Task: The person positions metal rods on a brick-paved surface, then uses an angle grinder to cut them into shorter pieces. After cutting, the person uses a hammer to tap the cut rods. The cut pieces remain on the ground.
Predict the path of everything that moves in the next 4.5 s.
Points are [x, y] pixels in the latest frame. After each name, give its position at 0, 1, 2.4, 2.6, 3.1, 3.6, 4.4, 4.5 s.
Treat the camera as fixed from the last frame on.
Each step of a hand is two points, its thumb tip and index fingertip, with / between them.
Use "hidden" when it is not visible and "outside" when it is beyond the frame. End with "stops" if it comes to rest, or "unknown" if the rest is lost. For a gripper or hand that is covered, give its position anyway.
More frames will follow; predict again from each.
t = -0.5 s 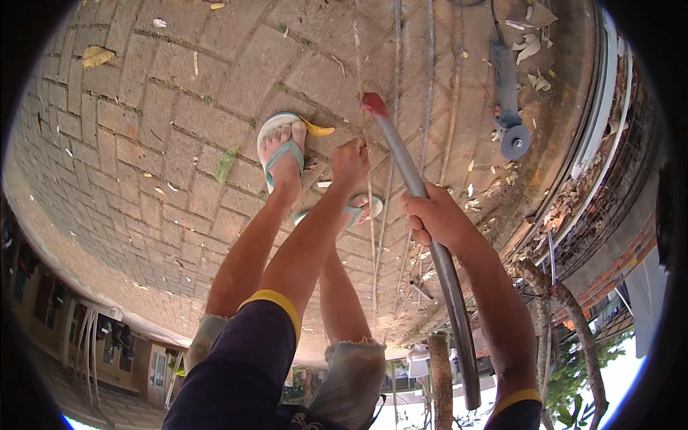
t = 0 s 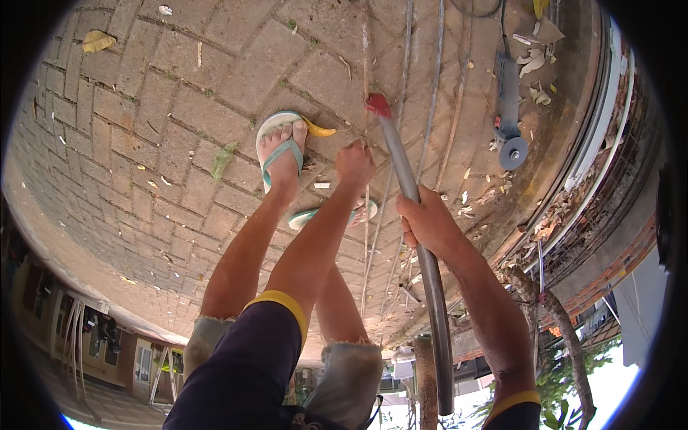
steel rebar bending bar with red tip: [419, 231] [405, 233] [381, 235] [392, 246] [398, 248] [428, 255] [467, 241] [456, 237]
thin rusty metal rod: [367, 215] [370, 212] [370, 212] [370, 212] [370, 212] [395, 232] [373, 219] [373, 213]
left hand: [368, 149]/[363, 151] [401, 153]/[395, 155] [390, 163]/[382, 168] [404, 186]/[402, 197] [357, 147]/[354, 139] [369, 155]/[368, 156] [384, 153]/[380, 154] [381, 150]/[380, 150]
right hand: [400, 202]/[403, 209] [396, 329]/[407, 321] [364, 316]/[377, 309] [377, 320]/[380, 321] [377, 344]/[382, 345] [413, 371]/[421, 367] [486, 364]/[493, 356] [467, 361]/[470, 352]

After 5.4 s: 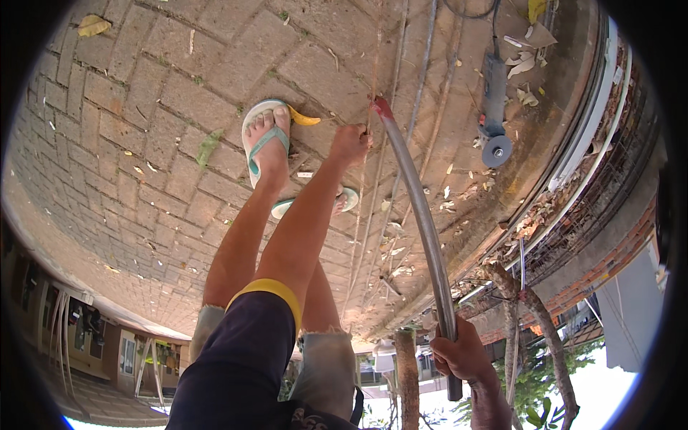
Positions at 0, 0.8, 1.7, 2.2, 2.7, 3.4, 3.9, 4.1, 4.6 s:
steel rebar bending bar with red tip: [428, 231] [411, 231] [391, 228] [372, 213] [327, 231] [281, 395] [269, 336] [205, 350] [289, 424]
thin rusty metal rod: [360, 199] [373, 208] [347, 188] stops
left hand: [367, 137]/[369, 138] [368, 139]/[365, 138] [389, 151]/[383, 165] [394, 147]/[387, 165] [353, 137]/[348, 154] [209, 338]/[201, 361] unknown
right hand: [436, 345]/[439, 340] [412, 331]/[414, 328] [384, 312]/[389, 309] [333, 311]/[339, 310] [308, 333]/[327, 300] [324, 409]/[333, 394] [307, 375]/[306, 367] [336, 364]/[335, 354] [323, 366]/[319, 364]

